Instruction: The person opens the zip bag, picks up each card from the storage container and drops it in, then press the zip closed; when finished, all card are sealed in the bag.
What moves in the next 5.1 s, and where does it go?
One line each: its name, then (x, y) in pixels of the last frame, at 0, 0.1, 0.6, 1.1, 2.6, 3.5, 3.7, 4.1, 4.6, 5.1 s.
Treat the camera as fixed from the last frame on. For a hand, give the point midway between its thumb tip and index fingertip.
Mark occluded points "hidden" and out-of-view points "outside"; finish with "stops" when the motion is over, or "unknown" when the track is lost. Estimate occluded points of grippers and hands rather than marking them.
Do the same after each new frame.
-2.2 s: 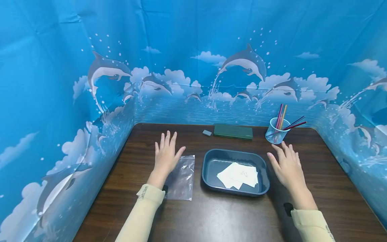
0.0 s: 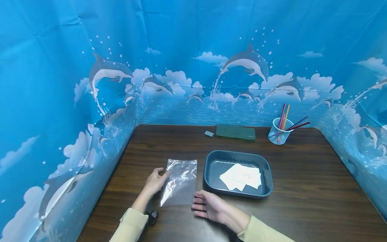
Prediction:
clear plastic zip bag: (180, 182) (182, 185) (179, 183) (183, 173) (221, 162) (221, 140) (229, 139) (234, 139) (221, 147) (211, 152)
left hand: (161, 171) (162, 173) (162, 175) (164, 161) (210, 151) (224, 157) (223, 158) (222, 159) (220, 160) (215, 164)
right hand: (191, 196) (190, 195) (184, 195) (188, 191) (234, 162) (227, 159) (224, 161) (222, 164) (224, 162) (232, 157)

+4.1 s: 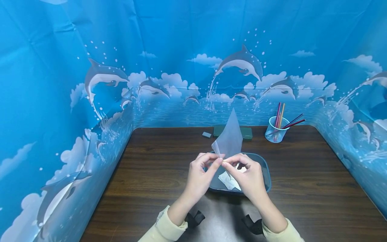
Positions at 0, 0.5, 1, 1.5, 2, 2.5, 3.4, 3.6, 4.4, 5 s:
clear plastic zip bag: (229, 138) (217, 147) (207, 152) (196, 165) (199, 166) (205, 166) (199, 168) (193, 167) (183, 169) (183, 170)
white card with small drawing: hidden hidden hidden hidden hidden hidden hidden hidden (241, 175) (227, 178)
left hand: (219, 159) (217, 160) (212, 164) (217, 173) (227, 180) (219, 175) (213, 168) (207, 168) (195, 169) (196, 170)
right hand: (219, 163) (221, 162) (229, 157) (220, 159) (215, 169) (217, 170) (216, 168) (229, 163) (246, 176) (231, 176)

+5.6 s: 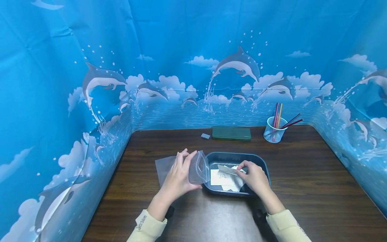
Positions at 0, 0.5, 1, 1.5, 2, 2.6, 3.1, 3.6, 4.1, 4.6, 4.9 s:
clear plastic zip bag: (183, 170) (182, 169) (183, 168) (188, 169) (192, 168) (195, 170) (186, 167) (184, 168) stops
white card with small drawing: (230, 171) (232, 168) (229, 164) (222, 165) (212, 171) (207, 173) (195, 168) (193, 171) stops
left hand: (195, 170) (195, 168) (196, 166) (203, 167) (206, 167) (207, 170) (197, 167) (195, 169) stops
right hand: (233, 171) (233, 160) (236, 154) (228, 157) (216, 162) (209, 166) (227, 169) (228, 176) (228, 177) (231, 172) (230, 167)

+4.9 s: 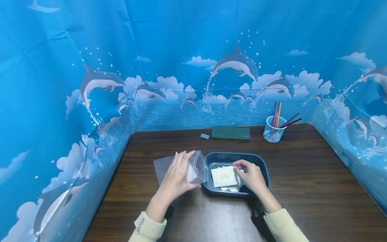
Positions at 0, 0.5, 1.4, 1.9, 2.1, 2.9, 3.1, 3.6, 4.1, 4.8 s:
clear plastic zip bag: (181, 169) (181, 169) (180, 168) (180, 169) (182, 169) (186, 171) (190, 171) (191, 172) (189, 171) (182, 170)
white card with small drawing: (224, 177) (224, 167) (220, 160) (215, 163) (213, 164) (209, 169) (206, 171) (202, 176) (198, 174) (192, 173)
left hand: (193, 170) (193, 169) (192, 167) (192, 168) (194, 168) (199, 171) (200, 170) (202, 173) (198, 171) (191, 170)
right hand: (229, 167) (230, 158) (231, 152) (226, 155) (224, 156) (216, 159) (212, 161) (204, 167) (211, 165) (234, 177)

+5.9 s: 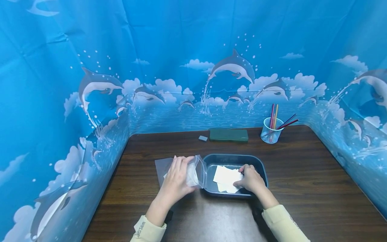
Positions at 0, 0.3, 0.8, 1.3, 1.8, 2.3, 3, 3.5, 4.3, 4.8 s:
clear plastic zip bag: (181, 173) (181, 172) (180, 173) (181, 173) (181, 172) (181, 172) (183, 173) (185, 173) (191, 176) (181, 173)
plain white card: (226, 176) (225, 176) (228, 176) (226, 171) (222, 163) (217, 167) (208, 172) (204, 174) (201, 179) (193, 175)
left hand: (191, 173) (190, 172) (191, 173) (191, 172) (190, 172) (191, 171) (194, 172) (197, 173) (201, 177) (191, 173)
right hand: (232, 179) (232, 176) (230, 166) (229, 161) (231, 157) (226, 161) (215, 164) (211, 165) (201, 172) (223, 165)

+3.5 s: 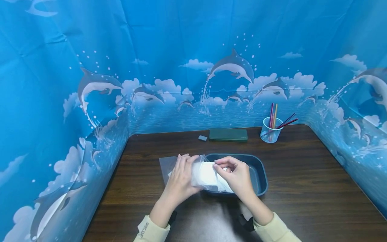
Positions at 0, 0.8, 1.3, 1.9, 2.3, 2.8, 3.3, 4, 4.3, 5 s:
plain white card: (204, 173) (201, 178) (193, 175) stops
plain white card: hidden hidden (228, 179) (229, 179) (229, 178) (226, 177) (228, 175) (229, 155) (229, 154) (216, 167)
left hand: (197, 173) (200, 176) (190, 173) (189, 173) (189, 173) (189, 173) (188, 172) (191, 172) stops
right hand: (210, 165) (201, 171) (223, 164) (234, 182) (234, 183) (234, 182) (233, 169) (237, 151) (238, 149) (226, 157)

